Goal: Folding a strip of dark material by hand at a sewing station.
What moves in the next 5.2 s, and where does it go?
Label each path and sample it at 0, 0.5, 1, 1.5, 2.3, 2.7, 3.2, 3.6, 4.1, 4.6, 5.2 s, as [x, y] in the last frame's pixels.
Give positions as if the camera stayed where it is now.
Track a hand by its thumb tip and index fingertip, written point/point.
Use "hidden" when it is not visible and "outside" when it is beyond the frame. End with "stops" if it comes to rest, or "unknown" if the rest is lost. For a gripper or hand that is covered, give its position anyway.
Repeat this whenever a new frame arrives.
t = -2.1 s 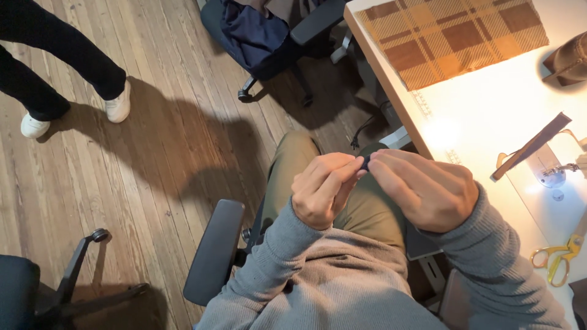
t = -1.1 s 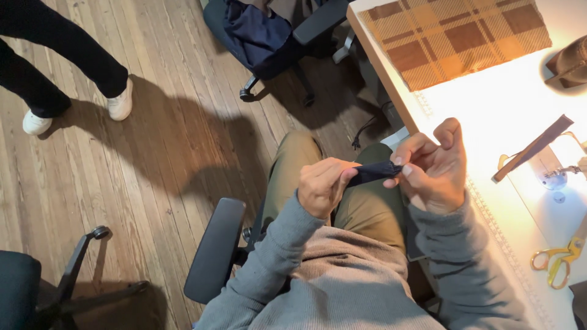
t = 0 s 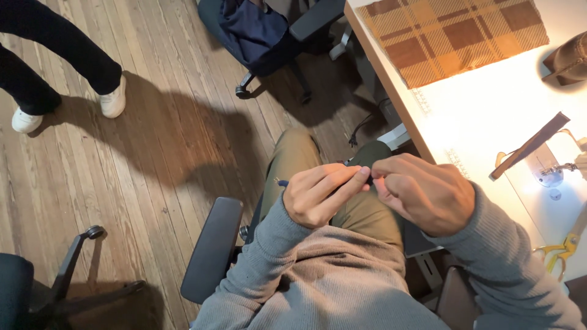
dark navy fabric strip: [367, 179] [369, 186] [361, 180] [373, 183] [363, 173] [354, 170] [357, 175] [362, 179] [358, 173] [349, 176] [360, 176]
left hand: [362, 181]/[363, 167] [360, 180]/[358, 171] [361, 178]/[356, 165] [371, 186]/[367, 177] [356, 167]/[358, 161] [355, 169]/[353, 161] [361, 178]/[357, 170] [359, 180]/[361, 170] [357, 170]/[358, 159] [355, 170]/[354, 165] [352, 167]/[354, 168]
right hand: [374, 179]/[392, 176] [391, 181]/[426, 162] [387, 176]/[426, 165] [382, 187]/[409, 183] [391, 166]/[416, 152] [381, 168]/[422, 165] [377, 173]/[395, 172] [376, 171]/[410, 177] [390, 167]/[410, 153] [378, 171]/[381, 161] [380, 167]/[382, 162]

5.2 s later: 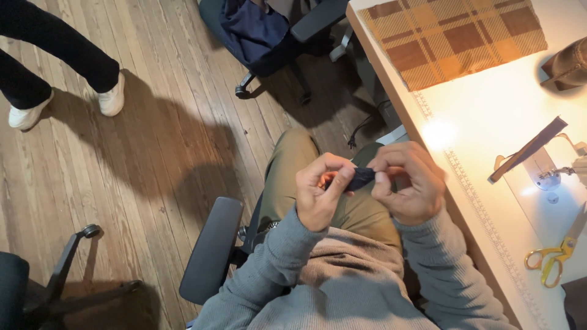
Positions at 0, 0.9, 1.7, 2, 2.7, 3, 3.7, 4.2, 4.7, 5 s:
dark navy fabric strip: [358, 178] [363, 187] [363, 187] [359, 181] [350, 171] [349, 203] [343, 176] [341, 176] [352, 185] [342, 203]
left hand: [350, 170]/[353, 170] [357, 182]/[356, 174] [356, 183]/[351, 178] [346, 172]/[345, 172] [344, 171]/[343, 171] [351, 186]/[345, 174] [342, 173]/[337, 162] [340, 176]/[338, 167] [348, 189]/[343, 172] [343, 182]/[340, 174]
right hand: [378, 169]/[380, 165] [358, 189]/[368, 183] [366, 189]/[368, 179] [371, 186]/[375, 177] [358, 173]/[362, 162] [366, 164]/[368, 162] [364, 172]/[363, 159] [353, 175]/[354, 166] [355, 186]/[359, 179] [364, 182]/[356, 176]

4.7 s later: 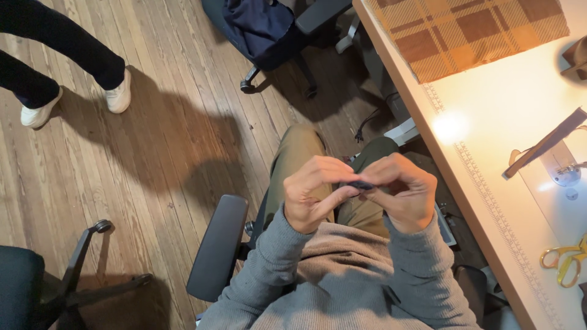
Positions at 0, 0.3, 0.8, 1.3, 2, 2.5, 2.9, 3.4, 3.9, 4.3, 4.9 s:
dark navy fabric strip: [360, 185] [349, 203] [357, 186] [349, 185] [343, 211] [359, 218] [364, 220] [364, 219] [359, 191] [352, 204] [354, 215]
left hand: [355, 190]/[350, 173] [350, 181]/[346, 174] [352, 190]/[351, 181] [352, 182]/[352, 178] [352, 184]/[351, 178] [358, 187]/[355, 179] [359, 189]/[356, 183] [358, 189]/[354, 179] [355, 189]/[350, 183] stops

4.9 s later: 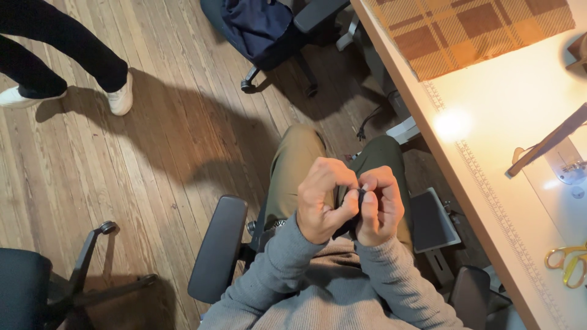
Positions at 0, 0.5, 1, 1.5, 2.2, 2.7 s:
dark navy fabric strip: [356, 213] [354, 192] [354, 185] [356, 181] [362, 188] [378, 165]
left hand: [353, 191]/[351, 184] [353, 186]/[348, 163] [351, 187]/[354, 169] [358, 189]/[356, 157] [361, 194]/[362, 163] [361, 209]/[368, 166]
right hand: [367, 192]/[366, 185] [372, 178]/[368, 174] [367, 185]/[371, 179] [372, 184]/[375, 178] [380, 146]/[383, 144] [393, 103]/[400, 103]

